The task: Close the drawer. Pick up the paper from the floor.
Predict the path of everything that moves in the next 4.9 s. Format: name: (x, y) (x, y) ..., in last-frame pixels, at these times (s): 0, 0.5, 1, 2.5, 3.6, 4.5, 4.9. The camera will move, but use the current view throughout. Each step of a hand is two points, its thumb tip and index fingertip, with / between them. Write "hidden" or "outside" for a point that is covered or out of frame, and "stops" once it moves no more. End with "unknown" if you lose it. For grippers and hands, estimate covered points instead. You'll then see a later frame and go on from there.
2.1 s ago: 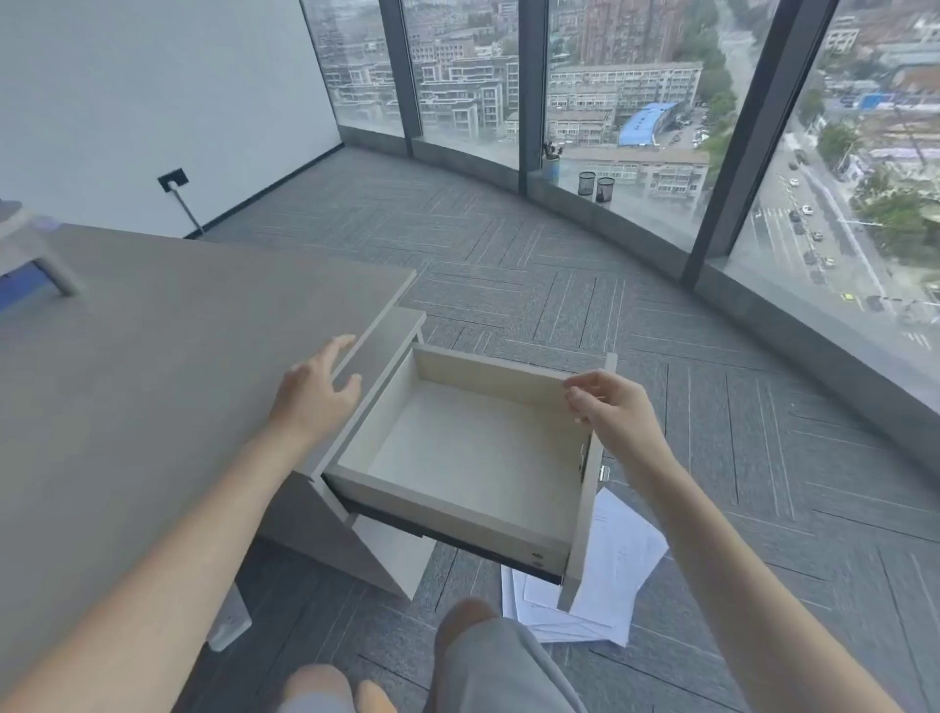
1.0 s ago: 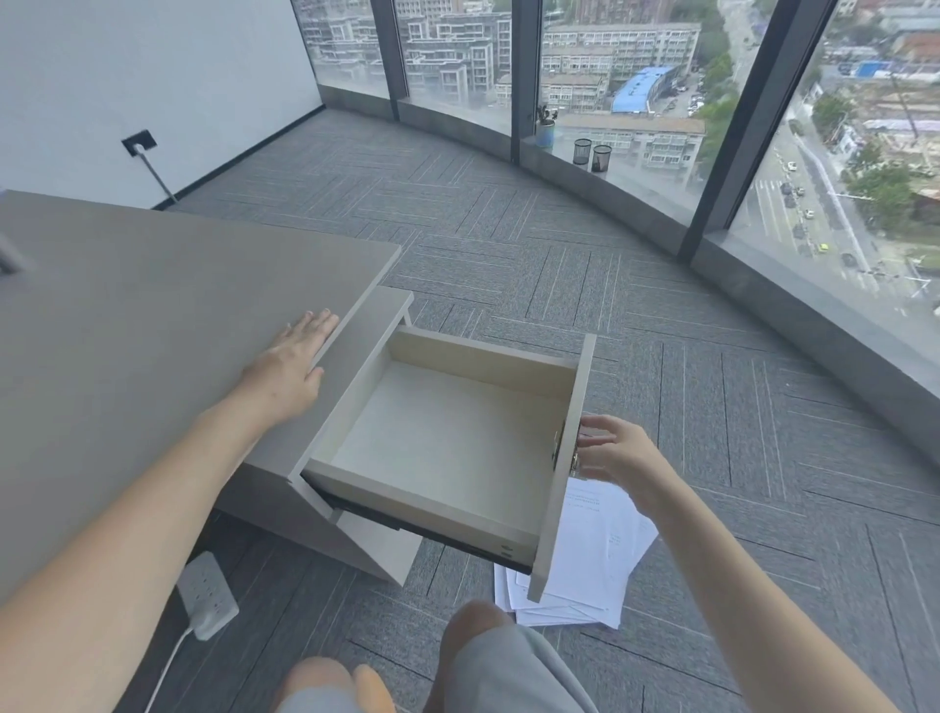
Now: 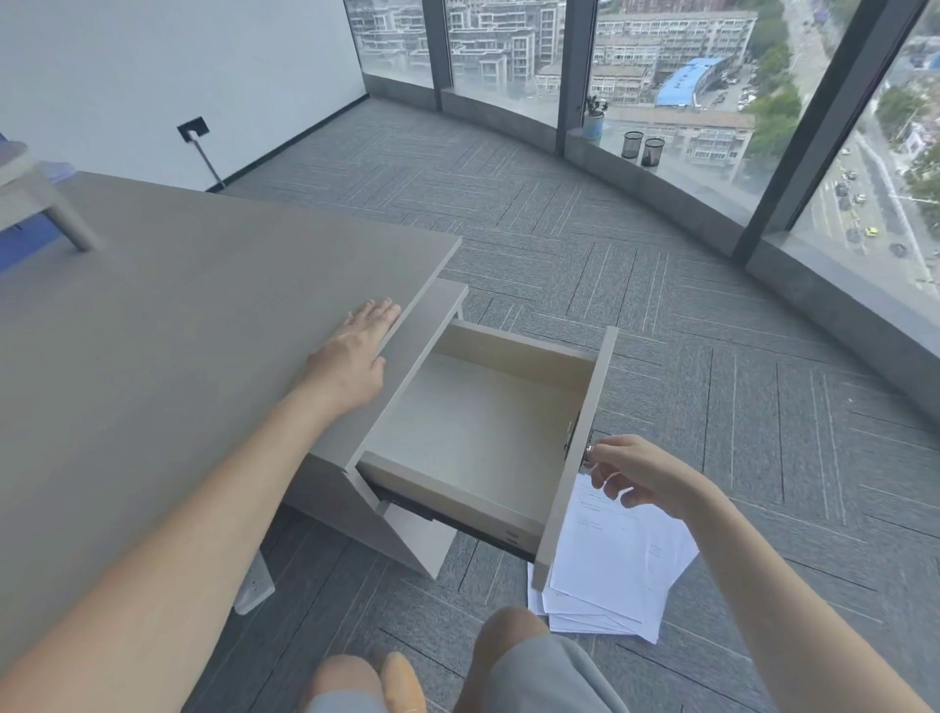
grey drawer with combination lock: (493, 438) (473, 425) (450, 414) (420, 383) stops
left hand: (371, 352)/(391, 296) (371, 352)/(391, 296) (371, 349)/(391, 294) (366, 355)/(392, 293) (384, 357)/(390, 302) (610, 422)/(605, 385) (642, 423)/(638, 390)
right hand: (594, 464)/(588, 474) (535, 446)/(531, 453) (480, 425)/(479, 440) (428, 406)/(422, 413) (444, 414)/(446, 411) (731, 460)/(724, 436) (788, 480)/(783, 456)

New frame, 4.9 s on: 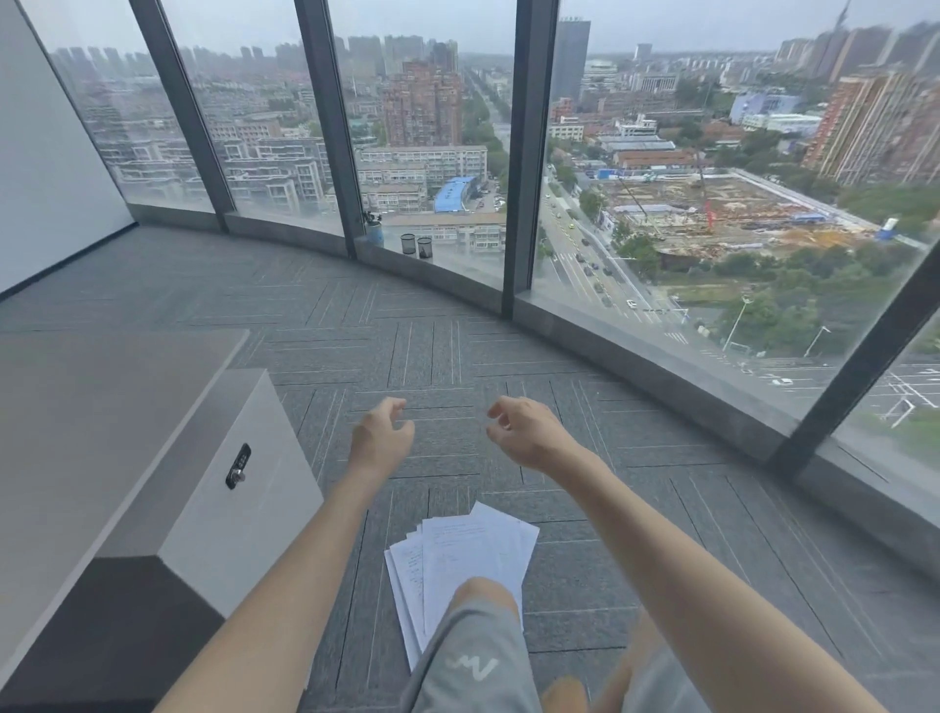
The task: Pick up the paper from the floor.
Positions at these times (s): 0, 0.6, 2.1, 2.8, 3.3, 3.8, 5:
left hand: (407, 423)/(403, 404) (409, 451)/(407, 438) (407, 581)/(392, 581) (406, 582)/(403, 575) (413, 580)/(408, 567) (414, 584)/(402, 573) (422, 587)/(421, 579)
right hand: (489, 424)/(491, 414) (489, 442)/(489, 441) (492, 570)/(504, 551) (487, 573)/(507, 550) (472, 572)/(489, 549) (478, 573)/(493, 553) (474, 573)/(477, 579)

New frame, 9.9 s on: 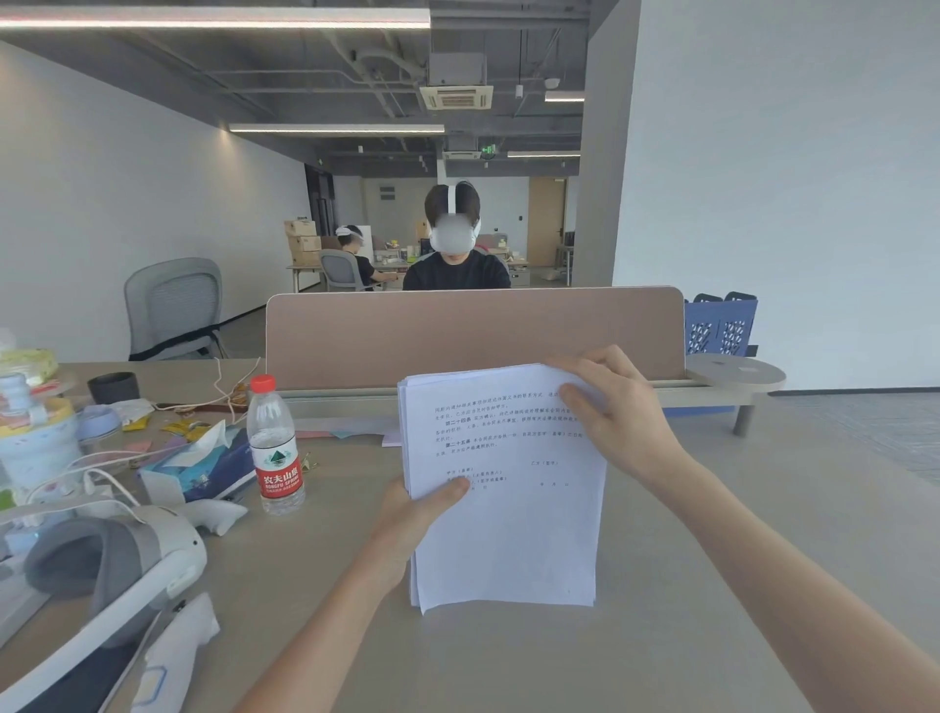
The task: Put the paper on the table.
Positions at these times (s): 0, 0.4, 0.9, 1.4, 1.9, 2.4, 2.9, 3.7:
stack of white printed papers: (504, 485) (506, 483) (502, 471) (494, 473) (498, 467) (542, 495) (680, 516) (816, 512)
left hand: (472, 483)/(469, 468) (473, 497)/(474, 482) (471, 503)/(470, 503) (469, 514)/(471, 515) (470, 527)/(473, 530) (497, 510)/(500, 510) (622, 527)/(628, 529) (766, 515)/(760, 503)
right hand: (567, 389)/(546, 358) (564, 433)/(563, 418) (556, 491)/(558, 492) (560, 522)/(552, 512) (569, 547)/(559, 541) (621, 560)/(601, 544) (781, 587)/(750, 561) (920, 547)/(892, 537)

